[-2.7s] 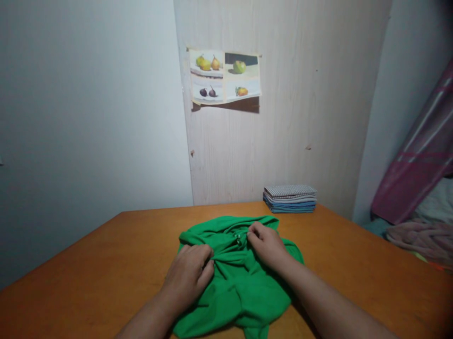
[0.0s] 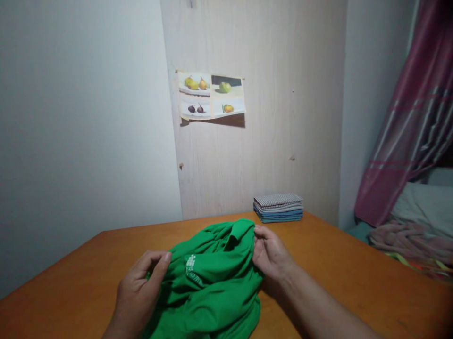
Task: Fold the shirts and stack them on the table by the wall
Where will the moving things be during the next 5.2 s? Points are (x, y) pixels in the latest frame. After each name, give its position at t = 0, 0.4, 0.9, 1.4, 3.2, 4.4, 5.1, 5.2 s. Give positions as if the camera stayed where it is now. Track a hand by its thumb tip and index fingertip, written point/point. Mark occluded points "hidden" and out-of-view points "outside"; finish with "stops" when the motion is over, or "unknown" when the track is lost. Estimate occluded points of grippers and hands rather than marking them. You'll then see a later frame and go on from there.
green polo shirt: (211, 282) (210, 284) (216, 293) (213, 291) (220, 301) (218, 303) (206, 300) (200, 302)
left hand: (171, 258)/(173, 262) (195, 273)/(195, 247) (199, 276)/(197, 285) (161, 255)/(174, 247) (189, 269)/(188, 257) (190, 266)/(195, 270) (160, 253)/(162, 246) (153, 254)/(150, 251)
right hand: (251, 230)/(251, 230) (238, 271)/(233, 270) (245, 256)/(241, 261) unknown

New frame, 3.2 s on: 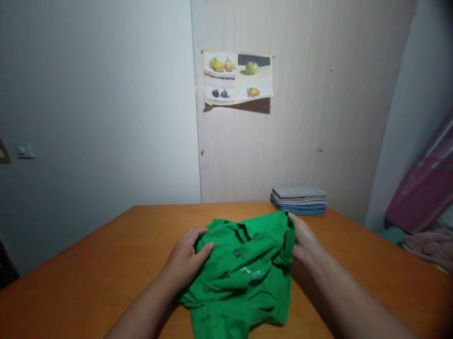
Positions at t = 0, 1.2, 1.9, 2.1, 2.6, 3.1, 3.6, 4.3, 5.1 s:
green polo shirt: (239, 273) (238, 274) (228, 269) (223, 270) (225, 280) (221, 283) (223, 275) (230, 283) (220, 276)
left hand: (212, 243)/(211, 232) (214, 239)/(217, 244) (188, 225)/(188, 220) (183, 225)/(180, 222) (204, 241)/(203, 236) (209, 237)/(203, 251) (174, 218)/(178, 231) (216, 248)/(219, 246) (181, 224)/(180, 225)

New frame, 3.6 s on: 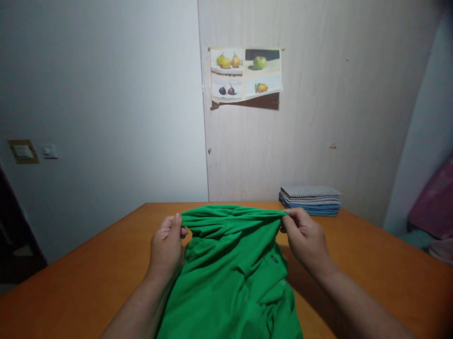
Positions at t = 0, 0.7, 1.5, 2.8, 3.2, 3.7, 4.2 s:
green polo shirt: (230, 273) (237, 282) (227, 274) (227, 279) (228, 283) (231, 274) (223, 269)
left hand: (182, 215)/(186, 228) (222, 245)/(226, 244) (188, 221)/(188, 222) (210, 229)/(213, 223) (217, 247)/(218, 228) (207, 234)/(203, 215) (173, 216)/(170, 212)
right hand: (283, 218)/(279, 219) (259, 236)/(254, 241) (251, 241)/(257, 254) (244, 251)/(245, 256) (240, 257)/(244, 256) (262, 225)/(259, 236) (277, 214)/(269, 221)

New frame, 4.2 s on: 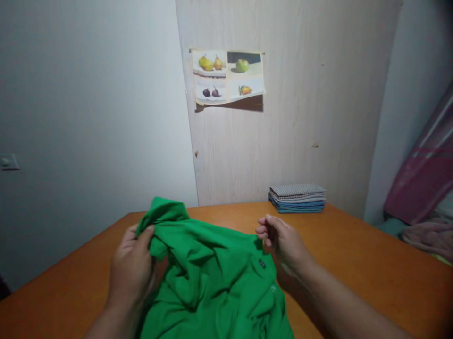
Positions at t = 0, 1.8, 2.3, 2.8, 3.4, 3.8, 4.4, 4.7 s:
green polo shirt: (212, 281) (209, 294) (219, 286) (225, 287) (223, 292) (230, 298) (238, 292) (238, 289)
left hand: (156, 228)/(154, 223) (164, 234)/(162, 228) (139, 236)/(133, 231) (138, 231)/(129, 230) (210, 258)/(214, 260) (219, 280)/(222, 266) (214, 282)/(215, 290) (222, 273)/(220, 285)
right hand: (266, 217)/(259, 223) (240, 270)/(242, 269) (268, 222)/(266, 227) (275, 221)/(275, 215) (244, 294)/(248, 299) (246, 265)/(240, 248) (262, 219)/(262, 228) (267, 214)/(266, 221)

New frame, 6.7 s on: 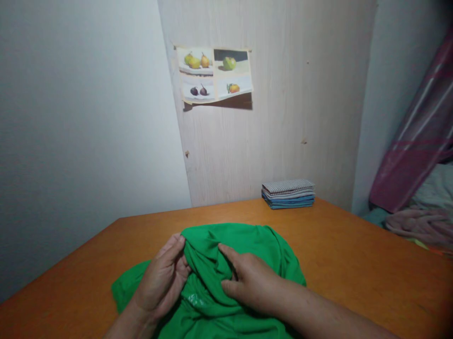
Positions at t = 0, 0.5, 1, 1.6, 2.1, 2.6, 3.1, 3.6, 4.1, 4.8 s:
green polo shirt: (212, 282) (226, 286) (228, 284) (222, 288) (224, 281) (218, 282) (230, 285) (225, 293) (233, 293) (221, 294)
left hand: (193, 240)/(194, 237) (218, 267)/(211, 230) (211, 265)/(217, 245) (212, 251)/(208, 266) (190, 241)/(192, 246) (199, 245)/(206, 242) (151, 228)/(163, 231) (141, 230)/(145, 234) (170, 235)/(169, 237) (187, 261)/(193, 246)
right hand: (225, 287)/(218, 248) (236, 234)/(244, 247) (255, 213)/(250, 224) (227, 260)/(230, 248) (258, 222)/(259, 216) (228, 267)/(229, 255) (283, 206)/(287, 199) (238, 257)/(237, 260) (284, 206)/(286, 202) (234, 285)/(220, 256)

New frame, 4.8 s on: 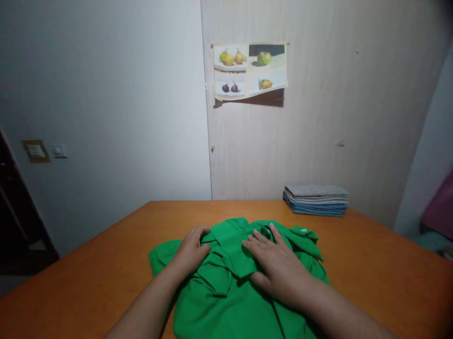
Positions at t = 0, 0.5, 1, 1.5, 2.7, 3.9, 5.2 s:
green polo shirt: (237, 282) (244, 279) (242, 286) (243, 278) (243, 271) (248, 286) (251, 279)
left hand: (207, 247)/(213, 234) (217, 237)/(215, 240) (215, 239)/(216, 221) (214, 234)/(212, 219) (199, 216)/(213, 227) (217, 241)/(217, 235) (220, 237)/(217, 224)
right hand: (252, 277)/(239, 247) (285, 213)/(285, 222) (282, 240)/(279, 248) (289, 222)/(286, 227) (289, 215)/(281, 215) (270, 253)/(266, 238) (286, 216)/(288, 224)

